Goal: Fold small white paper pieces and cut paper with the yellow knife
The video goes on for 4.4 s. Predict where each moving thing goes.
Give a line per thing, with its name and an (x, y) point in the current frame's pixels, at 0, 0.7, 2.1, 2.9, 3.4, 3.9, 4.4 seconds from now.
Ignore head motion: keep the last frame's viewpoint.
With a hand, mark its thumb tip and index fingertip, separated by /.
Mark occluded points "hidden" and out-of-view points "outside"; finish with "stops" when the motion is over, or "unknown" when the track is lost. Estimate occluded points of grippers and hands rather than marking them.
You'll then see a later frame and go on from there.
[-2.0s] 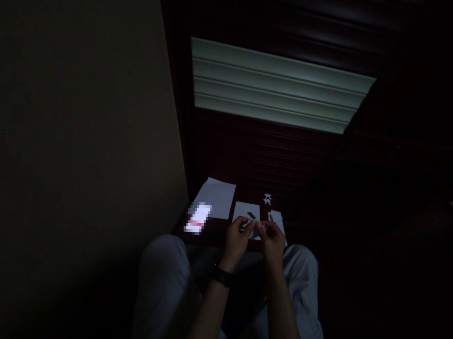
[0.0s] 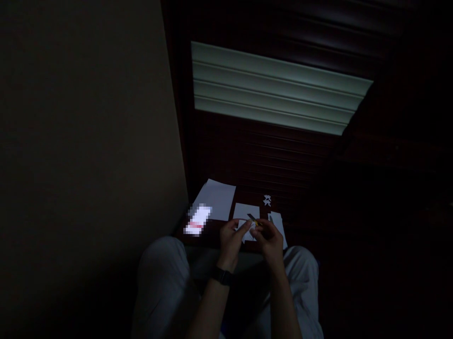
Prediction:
left hand: (250, 222)/(249, 223) (252, 224)/(251, 224) (255, 229)/(253, 221) (256, 231)/(254, 222) (255, 232)/(251, 224) (254, 228)/(250, 221) (253, 225)/(251, 220)
right hand: (254, 230)/(258, 222) (255, 232)/(255, 227) (259, 232)/(258, 226) (259, 234)/(258, 232) (261, 234)/(258, 233) (259, 229)/(257, 227) (258, 227)/(256, 224)

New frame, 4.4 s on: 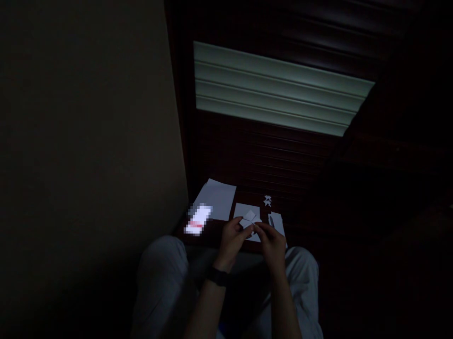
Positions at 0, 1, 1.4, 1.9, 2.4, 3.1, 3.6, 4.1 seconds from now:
small folded white paper: (250, 222) (251, 222) (251, 222) (252, 222) (250, 221) (256, 222) (255, 227) (257, 230)
right hand: (258, 227)/(256, 225) (261, 226)/(259, 225) (261, 226)/(259, 225) (261, 227)/(263, 224) (261, 226)/(263, 224) (264, 225)/(270, 223) (257, 227)/(264, 220) (258, 230)/(266, 223)

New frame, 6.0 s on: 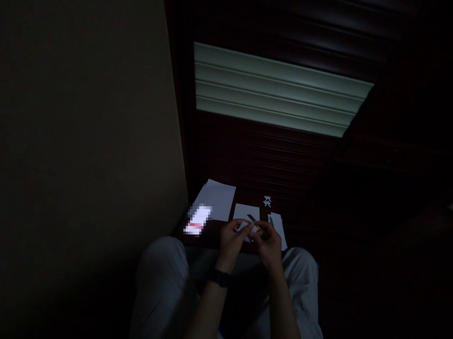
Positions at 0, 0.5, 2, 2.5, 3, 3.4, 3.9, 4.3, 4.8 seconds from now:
left hand: (252, 224)/(252, 224) (248, 223)/(246, 219) (251, 234)/(253, 229) (251, 234)/(253, 230) (253, 236)/(253, 231) (254, 238)/(252, 234) (251, 242)/(251, 238) (252, 248)/(250, 244) (254, 243)/(252, 240)
right hand: (252, 231)/(256, 224) (255, 231)/(253, 229) (258, 236)/(257, 229) (259, 236)/(257, 230) (259, 238)/(258, 232) (259, 239)/(258, 236) (255, 246)/(256, 240) (256, 247)/(257, 245) (257, 243)/(258, 242)

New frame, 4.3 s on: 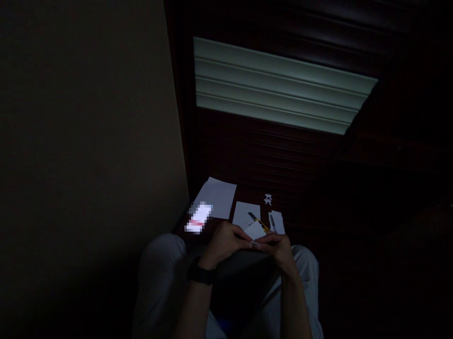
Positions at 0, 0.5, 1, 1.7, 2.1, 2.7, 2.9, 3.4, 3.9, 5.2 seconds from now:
small folded white paper: (255, 232) (256, 229) (256, 226) (257, 223) (258, 222) (257, 222) (258, 221) (256, 219) (259, 220) (261, 222)
left hand: (253, 246)/(251, 241) (255, 241)/(253, 238) (255, 236)/(252, 234) (255, 232)/(251, 226) (255, 230)/(251, 226) (255, 230)/(250, 228) (255, 229)/(249, 227) (255, 226)/(247, 225) (258, 227)/(249, 227) (253, 221)/(254, 224)
right hand: (257, 245)/(258, 243) (258, 241)/(259, 239) (260, 236)/(262, 235) (261, 230)/(267, 229) (262, 228)/(271, 230) (261, 228)/(268, 231) (262, 228)/(269, 230) (262, 228)/(271, 230) (265, 226)/(273, 228) (261, 229)/(272, 216)

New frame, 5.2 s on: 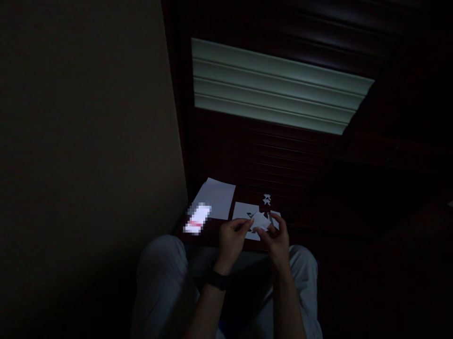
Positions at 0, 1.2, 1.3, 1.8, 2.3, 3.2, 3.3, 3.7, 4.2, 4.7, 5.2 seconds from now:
small folded white paper: (260, 222) (265, 222) (265, 221) (261, 219) (256, 223) (254, 224) (254, 223) (248, 223) (252, 226) (253, 232) (253, 227)
left hand: (253, 221)/(254, 224) (257, 225)/(260, 226) (257, 225)/(259, 227) (255, 222)/(255, 220) (255, 223)/(258, 219) (255, 225)/(256, 220) (254, 224)/(255, 219) (250, 222)/(248, 217) (257, 226)/(255, 221) (253, 223)/(255, 227) (251, 219)/(252, 219)
right hand: (260, 229)/(271, 217) (261, 225)/(270, 216) (263, 224)/(271, 216) (260, 223)/(266, 216) (256, 225)/(256, 221) (255, 231)/(265, 221) (254, 230)/(264, 220) (259, 228)/(261, 220) (263, 225)/(261, 227) (261, 225)/(259, 230) (256, 228)/(258, 225)

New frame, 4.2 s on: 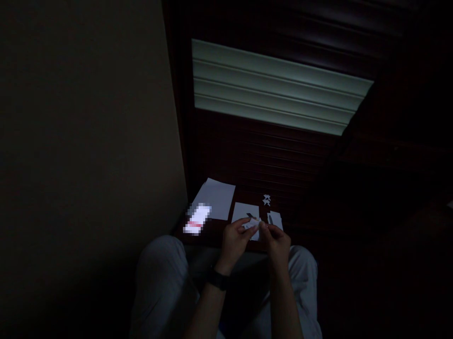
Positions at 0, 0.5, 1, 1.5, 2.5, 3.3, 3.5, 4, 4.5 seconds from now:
small folded white paper: (252, 226) (252, 232) (253, 227) (252, 223) (255, 227) (257, 231) (259, 234) (262, 229) (262, 228)
left hand: (256, 226)/(255, 221) (253, 223)/(255, 227) (251, 219)/(252, 218) (252, 224)/(251, 223) (254, 229)/(255, 228) (258, 233)/(257, 231) (259, 236)/(258, 233) (258, 230)/(259, 228) (256, 227)/(259, 226)
right hand: (263, 225)/(261, 227) (261, 225)/(259, 230) (256, 228)/(258, 225) (259, 227)/(261, 225) (261, 237)/(259, 228) (263, 243)/(262, 237) (263, 246)/(261, 239) (264, 240)/(263, 233) (265, 240)/(263, 233)

